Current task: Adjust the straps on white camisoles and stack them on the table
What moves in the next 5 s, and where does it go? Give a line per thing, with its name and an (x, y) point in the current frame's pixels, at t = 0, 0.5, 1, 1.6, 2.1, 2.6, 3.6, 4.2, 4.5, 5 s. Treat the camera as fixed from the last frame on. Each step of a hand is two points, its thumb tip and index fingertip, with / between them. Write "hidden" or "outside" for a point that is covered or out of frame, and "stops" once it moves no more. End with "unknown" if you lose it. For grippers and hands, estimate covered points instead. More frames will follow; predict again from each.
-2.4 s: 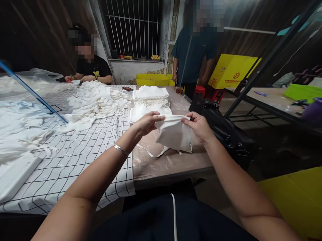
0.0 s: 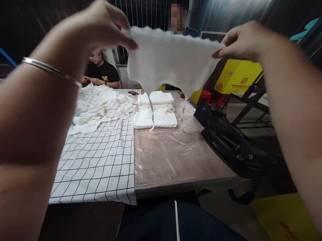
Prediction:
white camisole: hidden (163, 81) (166, 144) (166, 164) (161, 164) (166, 165) (168, 163) (159, 162) (160, 164) (163, 166)

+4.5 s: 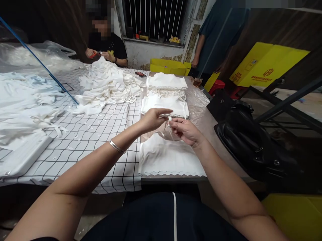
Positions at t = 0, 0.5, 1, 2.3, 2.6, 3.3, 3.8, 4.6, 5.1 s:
left hand: (165, 118)/(172, 115) (160, 150)/(158, 148) (160, 149)/(158, 151) (168, 193)/(169, 167) (167, 193)/(170, 167) (165, 192)/(170, 169) (165, 188)/(168, 169) (192, 118)/(196, 120) (201, 93)/(206, 93)
right hand: (169, 121)/(172, 124) (172, 126)/(175, 128) (163, 141)/(169, 136) (154, 121)/(155, 116) (148, 118)/(147, 116) (149, 123)/(150, 120) (169, 137)/(168, 136) (168, 167)/(169, 160) (165, 167)/(166, 160)

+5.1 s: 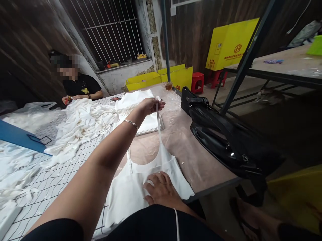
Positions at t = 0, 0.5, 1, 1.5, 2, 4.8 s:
white camisole: (145, 187) (151, 184) (158, 179) (159, 183) (159, 183) (134, 102)
left hand: (160, 103)/(164, 101) (172, 142)/(177, 141) (161, 170)/(158, 167) (162, 173)/(161, 173) (159, 172)/(160, 175) (105, 111)/(103, 108)
right hand: (144, 199)/(143, 189) (174, 149)/(172, 149) (160, 160)/(165, 155) (153, 169)/(159, 167) (156, 170)/(161, 168) (150, 98)/(151, 96)

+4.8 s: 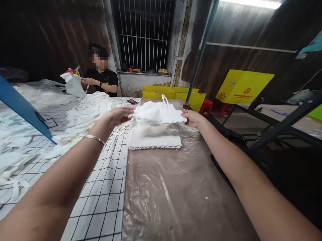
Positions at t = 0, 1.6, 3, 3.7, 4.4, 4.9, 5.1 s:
white camisole: hidden (96, 104) (167, 203) (161, 205) (197, 201) (176, 187) (130, 225)
left hand: (136, 114)/(134, 111) (95, 89)/(93, 91) (164, 177)/(164, 174) (167, 186)/(163, 180) (170, 195)/(162, 180) (129, 155)/(122, 144) (147, 167)/(143, 161)
right hand: (181, 115)/(183, 114) (181, 174)/(183, 162) (181, 185)/(185, 179) (171, 191)/(172, 182) (226, 189)/(209, 166) (253, 196)/(246, 186) (217, 174)/(209, 160)

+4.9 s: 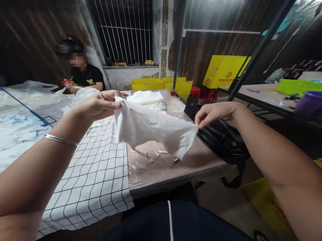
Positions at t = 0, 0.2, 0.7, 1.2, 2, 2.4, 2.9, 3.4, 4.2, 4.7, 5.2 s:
white camisole: (155, 129) (129, 144) (144, 128) (151, 124) (150, 117) (148, 108) (160, 158) (157, 162) (151, 157) (158, 161) (156, 162)
left hand: (123, 107)/(118, 106) (134, 114)/(132, 114) (119, 93)/(121, 93) (113, 107)/(116, 104) (107, 100)/(108, 101) (107, 118)/(113, 122) (126, 188)/(135, 183) (153, 168)/(153, 157) (147, 154)/(155, 155) (149, 141)/(150, 141) (144, 136)/(147, 139)
right hand: (200, 129)/(200, 128) (180, 121)/(178, 117) (162, 148)/(154, 143) (184, 119)/(186, 118) (183, 114)/(186, 111) (188, 115)/(189, 116) (200, 165)/(196, 167) (143, 131)/(145, 132) (135, 115)/(131, 112) (154, 166)/(156, 163) (154, 159)/(156, 161)

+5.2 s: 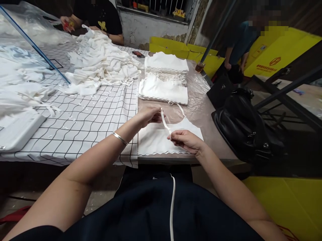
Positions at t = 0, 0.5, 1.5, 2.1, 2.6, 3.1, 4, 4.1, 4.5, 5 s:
white camisole: (169, 139) (168, 140) (168, 140) (170, 140) (168, 139) (168, 139) (173, 139) (174, 139) (170, 141) (185, 139)
left hand: (160, 109)/(162, 113) (158, 132)/(156, 131) (159, 130)/(157, 133) (158, 136)/(159, 127) (162, 161)/(164, 144) (160, 141)/(160, 138) (188, 112)/(187, 110) (186, 109)/(188, 106) (185, 86)/(188, 82) (217, 95)/(223, 74)
right hand: (169, 136)/(169, 138) (164, 115)/(165, 117) (156, 127)/(163, 124) (161, 125)/(161, 123) (149, 105)/(149, 105) (180, 123)/(179, 125) (175, 149)/(173, 139) (174, 149)/(173, 139) (174, 149)/(173, 139) (201, 131)/(195, 129)

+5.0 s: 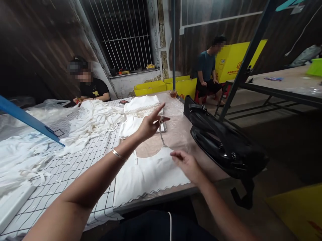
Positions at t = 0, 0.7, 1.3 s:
white camisole: (150, 173) (152, 176) (149, 164)
left hand: (166, 122)/(166, 105) (162, 131)/(161, 109) (156, 130)/(157, 115)
right hand: (172, 157)/(169, 155) (180, 134)/(179, 135) (161, 129)/(161, 132)

